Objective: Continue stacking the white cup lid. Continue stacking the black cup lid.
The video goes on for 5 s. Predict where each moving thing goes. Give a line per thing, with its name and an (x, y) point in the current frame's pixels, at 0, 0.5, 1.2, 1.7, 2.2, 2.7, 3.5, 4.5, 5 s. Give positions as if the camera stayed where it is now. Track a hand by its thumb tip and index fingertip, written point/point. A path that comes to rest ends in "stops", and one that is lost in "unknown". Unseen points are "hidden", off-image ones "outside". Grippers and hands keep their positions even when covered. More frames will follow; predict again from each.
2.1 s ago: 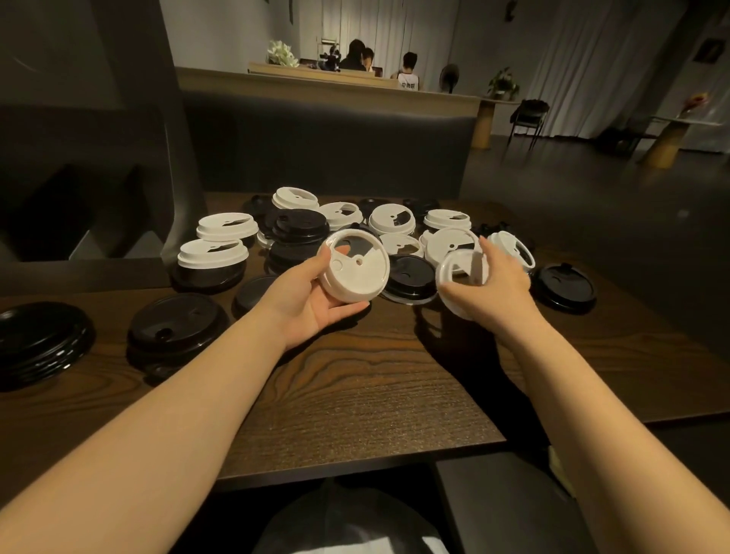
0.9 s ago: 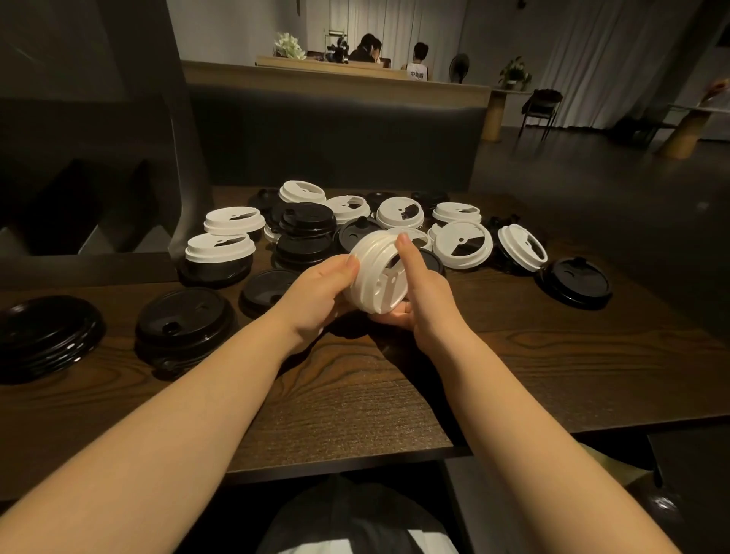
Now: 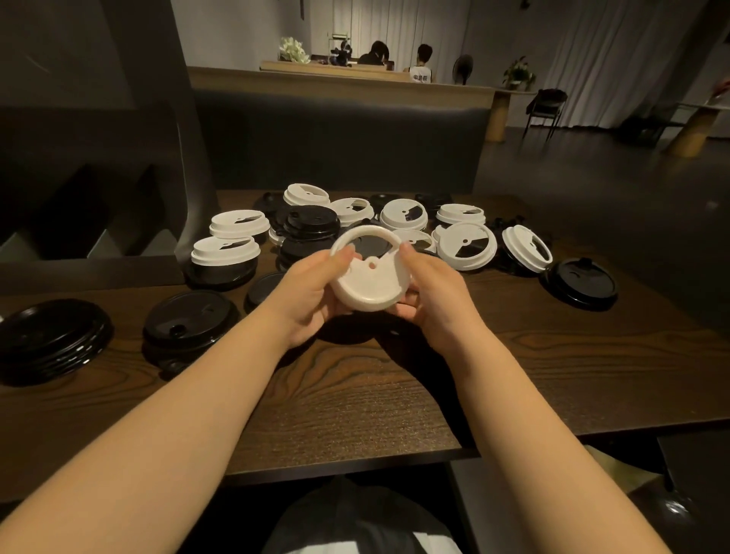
white cup lid: (368, 272) (363, 270) (330, 267) (126, 271) outside outside outside hidden hidden
white cup lid: (371, 267) (364, 266) (328, 257) (113, 260) outside outside outside outside outside
left hand: (351, 248)/(363, 257) (362, 250)/(361, 241) (329, 243)/(311, 224) (95, 232)/(68, 208) outside outside outside outside (149, 226)/(159, 211)
right hand: (399, 242)/(384, 258) (379, 269)/(378, 255) (334, 247)/(328, 240) (143, 249)/(151, 231) outside outside outside outside (195, 243)/(201, 214)

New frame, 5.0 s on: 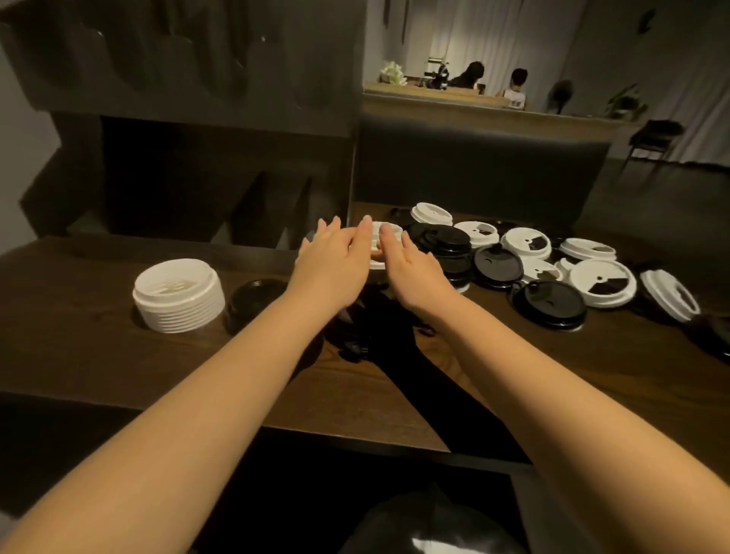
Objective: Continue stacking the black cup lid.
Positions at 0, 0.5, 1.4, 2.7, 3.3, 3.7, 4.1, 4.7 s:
black cup lid: (551, 303) (549, 304) (545, 307) (512, 255) (462, 232) (467, 238) (455, 244) (496, 262)
black cup lid: (431, 304) (431, 304) (431, 304) (431, 304) (431, 304) (488, 315) (524, 281) (529, 281)
white cup lid: (601, 282) (601, 282) (613, 311) (658, 320) stops
left hand: (357, 233)/(352, 220) (558, 271)/(538, 272) (550, 298)/(530, 280) (511, 258)/(519, 251) (456, 230)/(451, 226) (459, 235)/(464, 230) (455, 240)/(450, 234) (509, 272)/(517, 262)
right hand: (384, 250)/(382, 226) (578, 275)/(563, 270) (632, 289)/(617, 318) (590, 280)/(570, 284) (488, 273)/(444, 307) (483, 315)/(479, 304) (509, 301)/(530, 255) (543, 261)/(531, 266)

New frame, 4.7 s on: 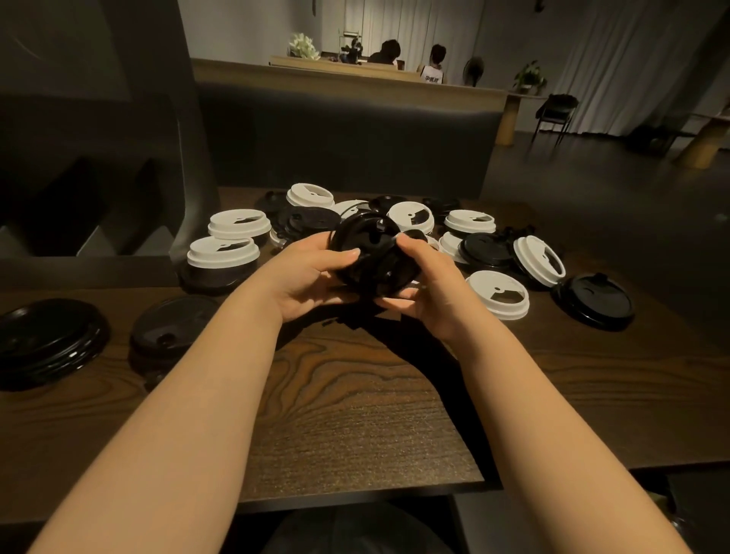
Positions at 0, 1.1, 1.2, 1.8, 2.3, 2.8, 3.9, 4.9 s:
black cup lid: (359, 243) (380, 246) (378, 250) (373, 261) (378, 256) (384, 262) (412, 273) (410, 277)
black cup lid: (386, 263) (393, 254) (386, 254) (375, 264) (380, 257) (388, 264) (422, 276) (424, 280)
black cup lid: (595, 299) (595, 299) (595, 299) (595, 299) (595, 299) (595, 299) (558, 281) (432, 280)
left hand: (359, 255)/(368, 243) (399, 258)/(394, 242) (385, 255)/(384, 237) (369, 254)/(371, 237) (370, 256)/(375, 248) (386, 255)/(380, 251) (405, 261)/(406, 265) (397, 239)/(427, 260)
right hand: (389, 239)/(391, 245) (419, 235)/(400, 266) (412, 235)/(406, 248) (394, 249)/(392, 243) (395, 245)/(396, 239) (452, 221)/(446, 226) (531, 289)/(610, 251) (406, 317)/(448, 249)

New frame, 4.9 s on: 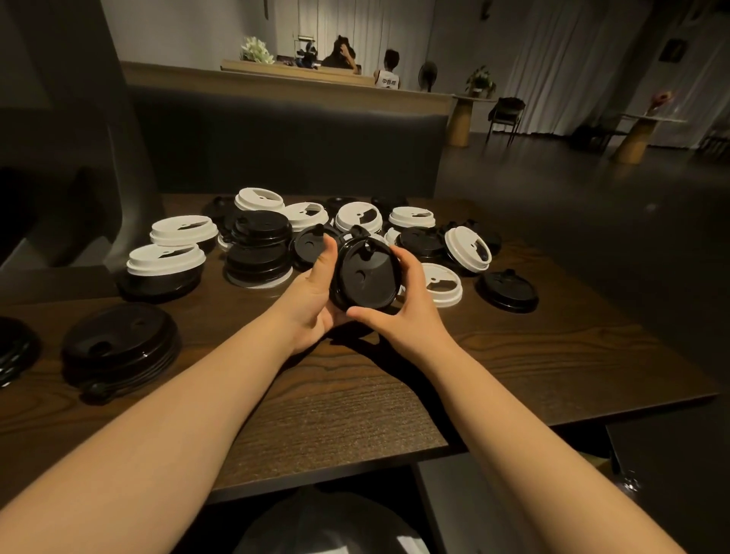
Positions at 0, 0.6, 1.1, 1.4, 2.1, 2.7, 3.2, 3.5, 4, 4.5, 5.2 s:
black cup lid: (348, 272) (360, 275) (351, 277) (356, 278) (326, 267) (110, 260) (36, 299) (63, 260) (117, 307) (127, 318) hidden
black cup lid: (351, 273) (362, 276) (352, 278) (357, 279) (327, 269) (110, 260) (34, 295) (61, 255) (115, 298) (124, 308) hidden
black cup lid: (370, 274) (368, 277) (354, 279) (358, 281) (325, 273) outside outside outside outside (8, 308) (52, 334)
left hand: (331, 237)/(365, 256) (369, 276)/(371, 261) (348, 266)/(351, 261) (355, 276)/(356, 270) (326, 264)/(327, 258) (104, 248)/(113, 244) outside/(25, 263) (32, 245)/(44, 252) (75, 260)/(87, 253) (84, 267)/(90, 315) (97, 292)/(82, 322)
right hand: (347, 310)/(385, 245) (347, 315)/(392, 251) (372, 279)/(380, 270) (373, 281)/(378, 263) (344, 269)/(344, 248) (131, 254)/(127, 223) (45, 260)/(48, 238) (82, 256)/(114, 230) (134, 245)/(129, 231) (147, 272)/(156, 255) (146, 285)/(139, 300)

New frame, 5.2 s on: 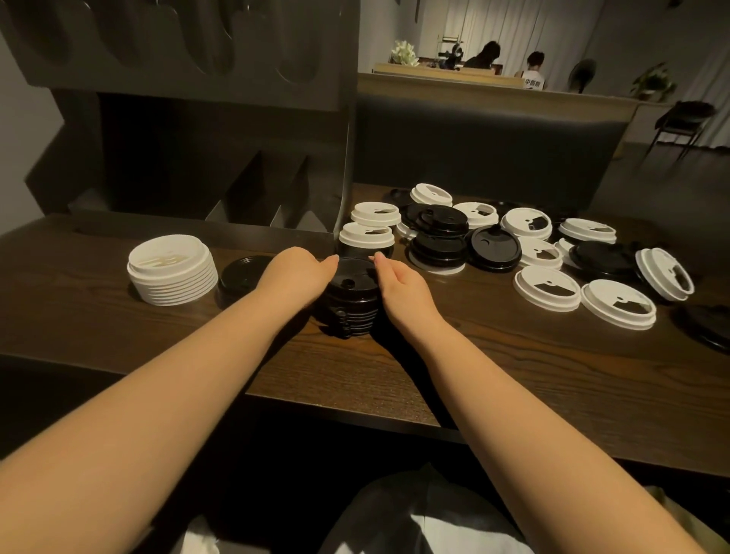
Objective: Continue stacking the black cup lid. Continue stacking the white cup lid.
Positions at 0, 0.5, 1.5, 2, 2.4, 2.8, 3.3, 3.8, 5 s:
black cup lid: (352, 276) (359, 281) (359, 281) (373, 290) (320, 272) (309, 270) stops
stack of black cup lids: (351, 308) (351, 308) (351, 308) (369, 313) (318, 297) (305, 287) stops
left hand: (331, 253)/(310, 274) (330, 237)/(337, 221) (333, 269)/(366, 263) (375, 269)/(384, 247) (323, 255)/(323, 229) (403, 231)/(392, 217) (556, 260)/(530, 249) (557, 289)/(524, 255) (546, 274)/(551, 261)
right hand: (375, 254)/(359, 265) (390, 249)/(375, 233) (404, 289)/(374, 279) (400, 277)/(373, 266) (329, 263)/(320, 244) (436, 240)/(421, 223) (595, 255)/(565, 251) (598, 260)/(548, 272) (578, 279)/(575, 269)

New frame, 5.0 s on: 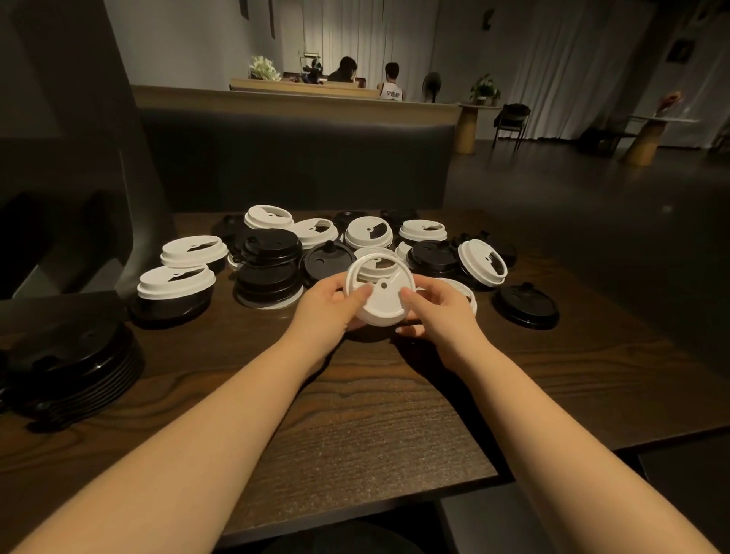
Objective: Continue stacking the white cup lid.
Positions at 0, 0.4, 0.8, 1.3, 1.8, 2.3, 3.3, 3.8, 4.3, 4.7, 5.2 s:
white cup lid: (380, 288) (379, 293) (351, 285) (344, 285) (341, 284) (352, 304) (357, 289) (363, 288) (370, 288) (369, 286) (364, 285)
white cup lid: (461, 296) (461, 296) (427, 303) (395, 318) (418, 287) (367, 302) (374, 287) (373, 286) (374, 287) (371, 287) (365, 285)
left hand: (369, 290)/(373, 274) (370, 301)/(367, 261) (343, 283)/(332, 251) (336, 280)/(325, 250) (331, 274)/(334, 274) (326, 267)/(354, 281) (321, 266)/(362, 272) (326, 266)/(365, 268) (353, 261)/(372, 274) (373, 291)/(370, 281) (370, 293)/(364, 278)
right hand: (401, 288)/(401, 277) (404, 281)/(407, 264) (410, 303)/(427, 274) (386, 339)/(403, 271) (400, 301)/(440, 254) (360, 333)/(381, 254) (363, 316)/(385, 255) (358, 318)/(381, 255) (356, 319)/(386, 255) (387, 288)/(388, 264) (429, 259)/(442, 251)

